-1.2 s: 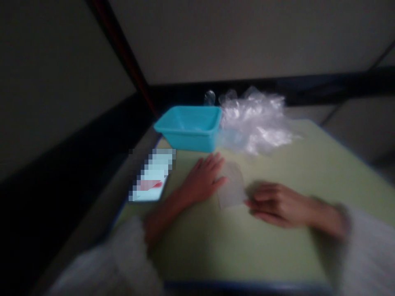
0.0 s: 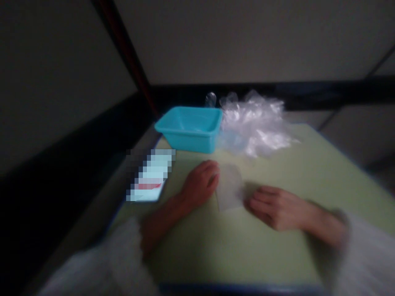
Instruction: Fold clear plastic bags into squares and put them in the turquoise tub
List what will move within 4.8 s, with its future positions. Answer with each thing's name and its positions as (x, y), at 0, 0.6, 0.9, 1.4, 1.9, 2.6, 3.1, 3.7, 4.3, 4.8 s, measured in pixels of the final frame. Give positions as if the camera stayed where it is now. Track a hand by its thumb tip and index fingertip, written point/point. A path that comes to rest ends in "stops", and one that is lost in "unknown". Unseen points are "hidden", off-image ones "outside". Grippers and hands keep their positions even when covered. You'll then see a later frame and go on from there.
folded clear plastic bag: (230, 187) (239, 196) (243, 198) (246, 192) (245, 185) (246, 184) (241, 184) (239, 185) (240, 187) (241, 188)
left hand: (217, 175)/(221, 176) (223, 184)/(227, 186) (233, 213)/(230, 212) (234, 204)/(232, 207) (231, 194)/(231, 196) (229, 190)/(220, 161) (228, 190)/(221, 160) (228, 188)/(220, 162) (236, 199)/(243, 179) (236, 202)/(240, 180)
right hand: (251, 210)/(254, 215) (264, 219)/(268, 228) (265, 221)/(259, 224) (266, 211)/(263, 207) (256, 194)/(253, 184) (264, 181)/(262, 175) (244, 217)/(237, 180) unknown

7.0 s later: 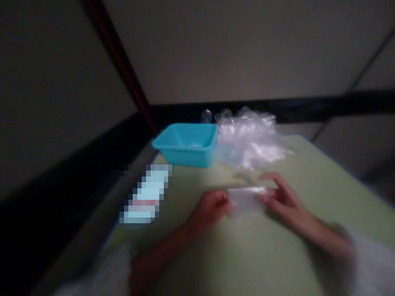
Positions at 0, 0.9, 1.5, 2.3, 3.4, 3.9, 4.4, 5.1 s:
folded clear plastic bag: (247, 201) (246, 205) (244, 204) (244, 207) (245, 205) (247, 206) (253, 220) (246, 214)
left hand: (234, 206)/(230, 210) (233, 207)/(238, 202) (234, 209)/(231, 181) (238, 210)/(239, 197) (237, 214)/(233, 184) (245, 224)/(231, 180) (242, 221)/(237, 187) (234, 200)/(227, 182)
right hand: (260, 196)/(259, 185) (252, 203)/(244, 195) (252, 205)/(243, 184) (251, 206)/(241, 194) (251, 208)/(242, 185) (257, 197)/(252, 173) (253, 205)/(247, 178) (248, 214)/(240, 204)

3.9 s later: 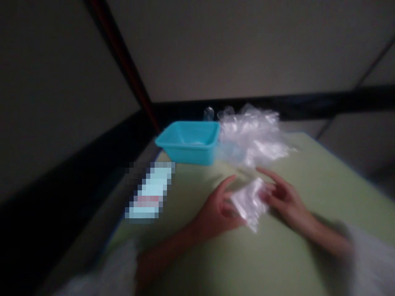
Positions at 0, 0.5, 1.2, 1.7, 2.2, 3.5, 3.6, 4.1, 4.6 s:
folded clear plastic bag: (249, 203) (255, 218) (249, 211) (245, 207) (246, 209) (248, 209) (248, 207) (233, 201) (232, 196)
left hand: (248, 222)/(233, 178) (244, 218)/(239, 185) (236, 198)/(230, 180) (235, 197)/(232, 181) (237, 199)/(238, 187) (233, 195)/(234, 184) (227, 187)/(225, 176) (196, 159)/(194, 157) (193, 155)/(190, 155)
right hand: (259, 195)/(255, 170) (255, 202)/(249, 176) (251, 212)/(243, 201) (251, 216)/(241, 201) (251, 216)/(241, 200) (252, 214)/(243, 198) (252, 212)/(244, 196) (238, 205)/(231, 190) (236, 201)/(229, 187)

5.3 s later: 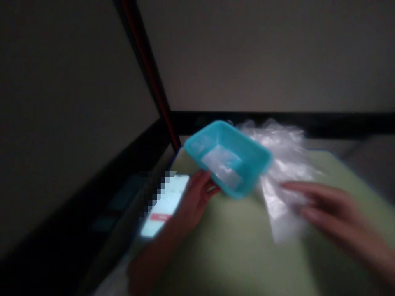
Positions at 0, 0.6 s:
folded clear plastic bag: (261, 205) (274, 187)
turquoise plastic tub: (228, 159) (261, 194)
left hand: (214, 171)/(212, 174) (228, 189)/(229, 187)

